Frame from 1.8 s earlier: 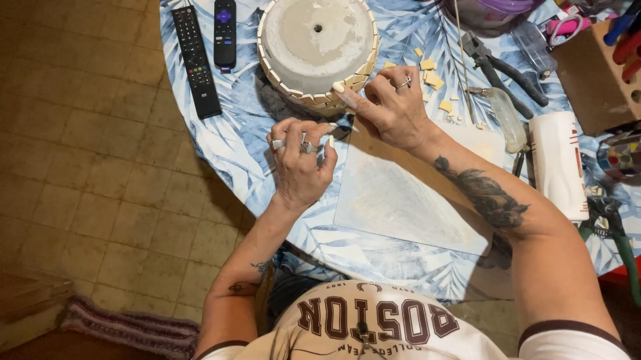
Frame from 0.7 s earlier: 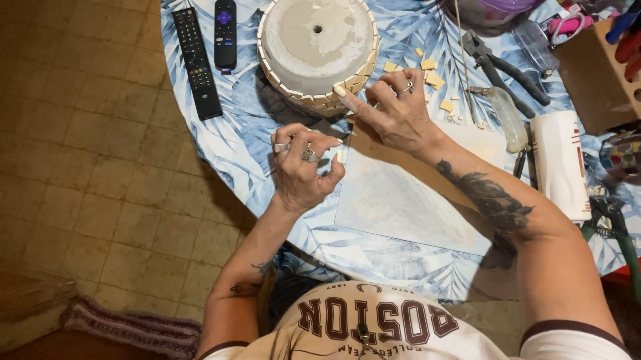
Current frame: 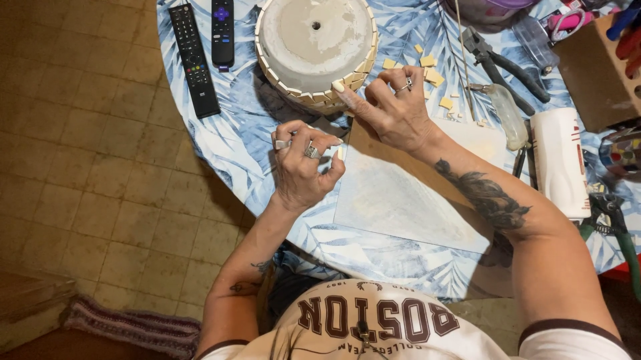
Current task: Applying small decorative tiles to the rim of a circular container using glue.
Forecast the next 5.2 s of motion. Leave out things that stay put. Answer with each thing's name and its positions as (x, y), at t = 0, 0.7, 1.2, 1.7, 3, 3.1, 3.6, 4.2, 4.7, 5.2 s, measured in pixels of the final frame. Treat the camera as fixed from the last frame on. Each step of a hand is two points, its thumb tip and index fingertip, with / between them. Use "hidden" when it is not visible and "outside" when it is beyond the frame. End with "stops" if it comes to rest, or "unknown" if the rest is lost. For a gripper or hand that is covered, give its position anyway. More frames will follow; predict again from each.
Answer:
right hand: (352, 96)/(337, 86) (352, 95)/(337, 85) (353, 96)/(337, 86) (360, 94)/(336, 85) (365, 91)/(337, 85) stops

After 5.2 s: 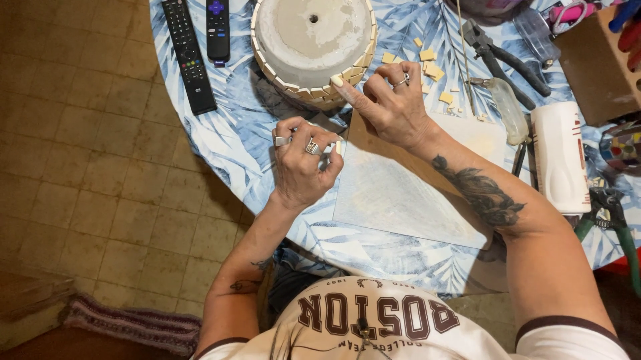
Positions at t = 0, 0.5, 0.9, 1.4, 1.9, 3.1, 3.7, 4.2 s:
small yellow mosaic tile: hidden hidden hidden hidden hidden (443, 80) (440, 78) (397, 138)
left hand: (331, 145)/(334, 142) (332, 145)/(334, 141) (332, 145)/(334, 142) (331, 145)/(333, 142) (334, 146)/(336, 144) (338, 148)/(340, 148) (370, 169)/(375, 159) (390, 155)/(395, 146)
right hand: (369, 85)/(336, 79) (368, 86)/(336, 80) (368, 85)/(337, 79) (366, 87)/(336, 80) (358, 116)/(334, 103) (455, 74)/(443, 75) (452, 82)/(449, 78) (401, 139)/(410, 145)

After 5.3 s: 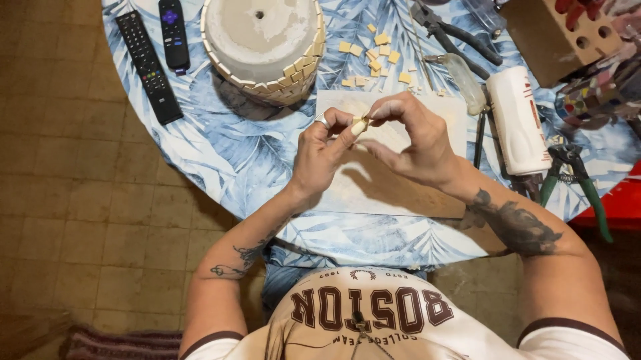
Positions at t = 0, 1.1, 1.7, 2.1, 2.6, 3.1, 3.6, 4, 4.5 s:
small yellow mosaic tile: (364, 121) (382, 179) (370, 186) (371, 188) (371, 185) stops
glass cutter with translucent handle: (465, 81) (463, 71) (456, 58) (449, 108) (432, 160) (413, 179) (402, 182) (404, 176) (413, 177)
left hand: (359, 126)/(358, 130) (386, 185)/(383, 173) (374, 192)/(372, 179) (373, 194)/(371, 181) (371, 190)/(370, 180) (360, 208)/(351, 181) (369, 216)/(356, 179) (355, 193)/(368, 180) (364, 189)/(358, 181)
right hand: (359, 140)/(377, 118) (478, 98)/(482, 81) (455, 70)/(472, 54) (448, 125)/(465, 103) (433, 177)/(422, 156) (410, 189)/(413, 179) (402, 193)/(406, 183) (405, 185)/(413, 179) (413, 185)/(417, 177)

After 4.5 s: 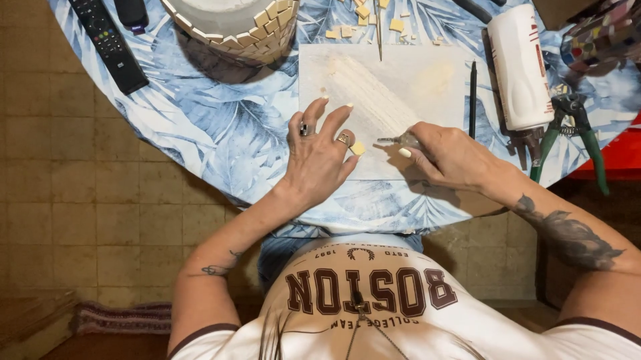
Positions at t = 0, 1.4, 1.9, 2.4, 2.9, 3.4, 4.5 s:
glass cutter with translucent handle: (407, 140) (390, 152) (389, 153) (391, 151) (389, 152) (387, 154) (383, 154)
left hand: (354, 156)/(347, 147) (365, 189)/(349, 145) unknown
right hand: (406, 149)/(411, 140) (390, 161)/(395, 151) (391, 162)/(396, 153) (391, 161)/(397, 152) (390, 165)/(395, 154) (387, 167)/(394, 157) (384, 166)/(395, 158)

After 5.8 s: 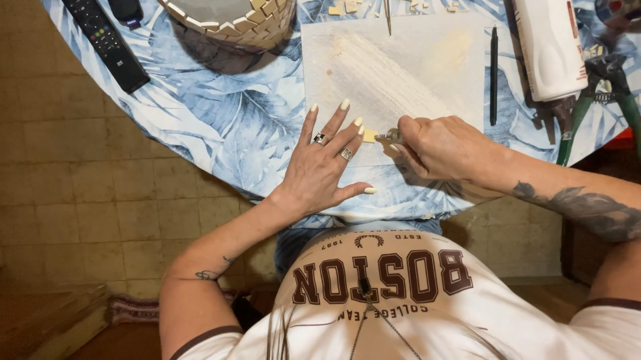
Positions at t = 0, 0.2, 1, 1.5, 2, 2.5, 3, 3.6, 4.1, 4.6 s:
small yellow mosaic tile: (369, 136) (370, 136) (370, 135) (370, 135) (372, 136) (376, 139) (376, 139) (381, 141) (404, 107) (391, 67)
glass cutter with translucent handle: (395, 135) (394, 136) (391, 135) (388, 135) (395, 141) (440, 133) (439, 141) (469, 5) outside outside
left hand: (377, 190)/(360, 136) (376, 190)/(360, 137) (377, 189)/(361, 138) (379, 189)/(363, 136) (379, 193)/(364, 137) (362, 157)/(358, 127) (364, 154)/(362, 132) (380, 143)/(375, 138) (395, 117)/(399, 97) (377, 81)/(385, 58)
right hand: (399, 150)/(410, 142) (399, 147)/(409, 142) (396, 149)/(406, 142) (390, 147)/(400, 141) (387, 152)/(399, 141) (449, 134)/(457, 119) (444, 140)/(454, 129) (443, 59)/(465, 13) unknown

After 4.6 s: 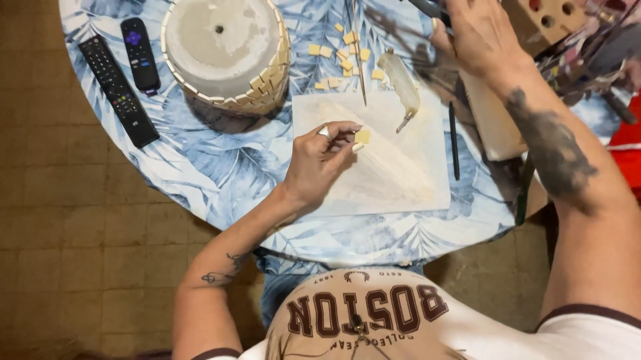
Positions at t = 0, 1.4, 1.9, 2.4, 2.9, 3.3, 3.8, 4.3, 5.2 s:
small yellow mosaic tile: (363, 136) (364, 136) (363, 139) (359, 140) (351, 129) (358, 134) (376, 124) (398, 99) (366, 121)
dark gray-handled pliers: (433, 9) (417, 141) (415, 143) (410, 148) (430, 95) (398, 33) (407, 40) stops
left hand: (352, 146)/(358, 129) (355, 143)/(360, 127) (355, 144)/(360, 131) (351, 144)/(358, 132) (341, 136)/(348, 121) (348, 139)/(354, 124) (365, 131)/(372, 118) (349, 86)/(356, 80) (363, 125)/(359, 120)
right hand: (443, 25)/outside (459, 149)/(449, 154) (456, 151)/(452, 158) (453, 160)/(469, 166) (468, 109)/(464, 115) (428, 50)/(429, 39) (378, 117)/(378, 128) (404, 92)/(399, 106) (402, 118)/(400, 111)

